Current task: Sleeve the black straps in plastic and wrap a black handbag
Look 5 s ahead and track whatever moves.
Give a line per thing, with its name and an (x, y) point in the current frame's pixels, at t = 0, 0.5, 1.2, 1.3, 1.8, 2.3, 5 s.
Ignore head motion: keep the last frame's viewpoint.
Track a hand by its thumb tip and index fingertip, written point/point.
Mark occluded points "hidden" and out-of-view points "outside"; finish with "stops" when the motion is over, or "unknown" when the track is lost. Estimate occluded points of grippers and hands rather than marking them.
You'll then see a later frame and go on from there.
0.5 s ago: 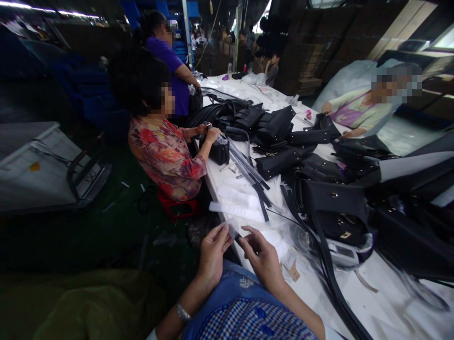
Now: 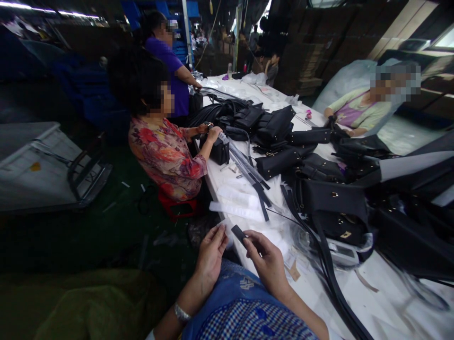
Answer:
black strap: (241, 237) (239, 240) (237, 238) (231, 243) (227, 243) (218, 244) (260, 161)
clear plastic sleeve: (226, 228) (226, 226) (225, 231) (216, 231) (191, 208) (189, 217) (247, 144)
left hand: (225, 228)/(223, 225) (224, 228)/(222, 226) (228, 230)/(228, 227) (219, 225)/(217, 221) (206, 220)/(202, 218) (205, 226)/(201, 223) (251, 151)/(251, 149)
right hand: (246, 241)/(244, 234) (243, 245)/(241, 238) (242, 245)/(242, 230) (240, 251)/(237, 233) (239, 250)/(233, 231) (233, 258)/(228, 233) (274, 172)/(273, 168)

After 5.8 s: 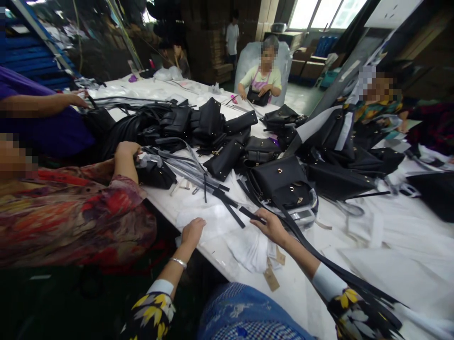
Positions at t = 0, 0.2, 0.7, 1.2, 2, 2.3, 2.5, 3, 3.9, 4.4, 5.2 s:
black strap: (312, 255) (306, 256) (285, 309) (291, 317) (285, 318) (286, 319) (286, 316) (286, 313) (283, 313) (229, 280) (221, 290)
clear plastic sleeve: (202, 231) (201, 231) (204, 281) (182, 287) (206, 296) (197, 287) (195, 283) (196, 279) (200, 291) (155, 274) (160, 297)
right hand: (252, 220)/(253, 221) (255, 221)/(253, 229) (225, 308)/(223, 321) (221, 310)/(220, 321) (238, 269)/(234, 280) (236, 306)/(236, 314) (236, 307)/(231, 307) (234, 305)/(229, 304) (226, 298)/(219, 274) (224, 302)/(213, 266) (232, 321)/(217, 279)

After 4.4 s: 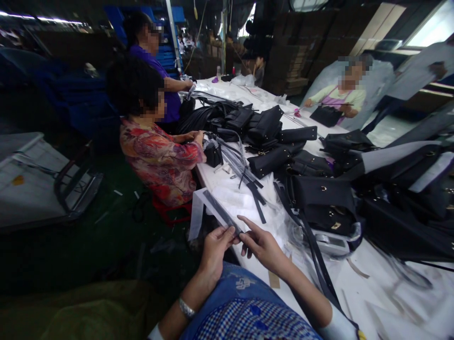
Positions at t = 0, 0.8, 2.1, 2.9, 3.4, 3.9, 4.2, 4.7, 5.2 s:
black strap: (245, 238) (236, 242) (241, 230) (250, 145) (240, 158) hidden hidden hidden hidden
clear plastic sleeve: (206, 200) (201, 218) (234, 224) (242, 131) (232, 148) hidden hidden hidden hidden
black strap: hidden hidden hidden hidden (306, 231) (308, 245) (300, 257) (268, 264) (270, 269)
clear plastic sleeve: hidden hidden hidden hidden (230, 207) (229, 209) (233, 206) (229, 217) (217, 214)
left hand: (232, 226)/(232, 226) (216, 228)/(215, 229) (243, 230)/(247, 236) unknown
right hand: (243, 237)/(240, 218) (244, 251)/(239, 229) (249, 230)/(249, 244) (268, 163)/(265, 163) (281, 204)/(282, 197) (282, 199)/(281, 202) (287, 201)/(284, 207) (233, 245)/(232, 249) (239, 232)/(235, 235)

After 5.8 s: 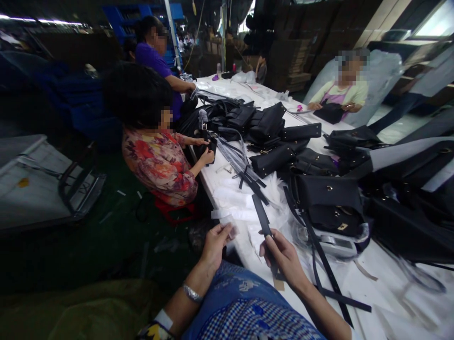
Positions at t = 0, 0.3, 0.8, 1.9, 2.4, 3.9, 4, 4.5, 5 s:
black strap: (277, 269) (275, 271) (275, 271) (275, 269) (276, 269) (256, 244) (253, 239) (244, 238) (226, 234)
clear plastic sleeve: (224, 218) (219, 216) (219, 215) (220, 215) (220, 214) (206, 206) (209, 197) (205, 206) (192, 224)
left hand: (233, 224)/(233, 225) (226, 216)/(226, 219) (227, 215)/(226, 217) (229, 217)/(227, 218) (227, 215)/(228, 215) (224, 215)/(222, 215) (232, 220)/(230, 220) (229, 227)/(229, 228) (219, 229)/(219, 231)
right hand: (265, 237)/(258, 232) (258, 261)/(252, 255) (259, 259)/(255, 247) (261, 258)/(258, 245) (260, 257)/(258, 245) (254, 245)/(249, 230) (249, 240)/(245, 221) (245, 246)/(241, 220) (234, 243)/(231, 219)

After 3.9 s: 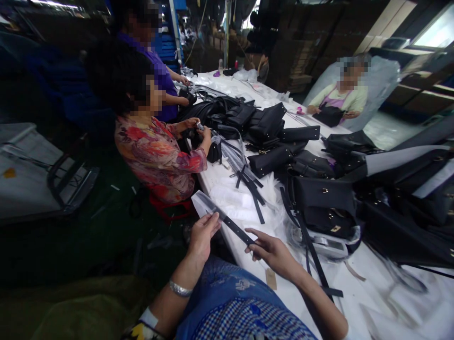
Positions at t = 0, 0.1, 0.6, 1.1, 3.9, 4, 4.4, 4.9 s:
black strap: (252, 245) (249, 239) (239, 238) (220, 234) hidden hidden hidden hidden
clear plastic sleeve: (203, 205) (206, 196) (202, 205) (189, 223) hidden hidden hidden hidden
black strap: hidden hidden hidden hidden (305, 261) (304, 261) (272, 265) (252, 266)
clear plastic sleeve: hidden hidden hidden hidden (227, 208) (226, 206) (225, 215) (231, 230)
left hand: (221, 215)/(218, 215) (229, 220)/(226, 220) (226, 227)/(225, 227) (215, 229)/(215, 230) (228, 214)/(230, 213) (229, 210)/(230, 213) (237, 203)/(235, 208) (235, 219)/(237, 220)
right hand: (250, 245)/(245, 230) (245, 240)/(242, 222) (240, 247)/(238, 221) (230, 244)/(227, 219) (291, 214)/(290, 213) (292, 211)/(291, 211) (269, 220)/(262, 224) (237, 222)/(237, 226)

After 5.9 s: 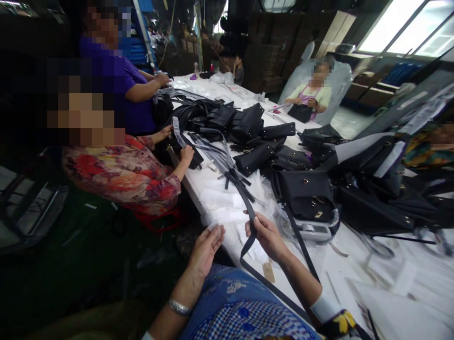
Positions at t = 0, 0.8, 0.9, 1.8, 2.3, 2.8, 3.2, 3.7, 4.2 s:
black strap: (244, 260) (246, 257) (248, 254) (248, 257) (247, 259) (244, 261) (241, 250) (237, 246) (227, 243)
clear plastic sleeve: (214, 225) (207, 218) (209, 218) (208, 223) (208, 222) (208, 223) (210, 215) (181, 223) (192, 218)
left hand: (219, 229)/(218, 225) (214, 218)/(214, 214) (216, 220)/(216, 214) (212, 223)/(210, 223) (209, 222)/(208, 220) (213, 223)/(214, 222) (219, 226)/(220, 226) (208, 222)/(207, 221) (201, 222)/(199, 221)
right hand: (254, 217)/(245, 212) (242, 254)/(238, 247) (243, 246)/(240, 239) (245, 254)/(238, 249) (244, 259)/(237, 254) (241, 260)/(236, 265) (235, 246)/(230, 252) (233, 252)/(230, 222) (231, 251)/(226, 226)

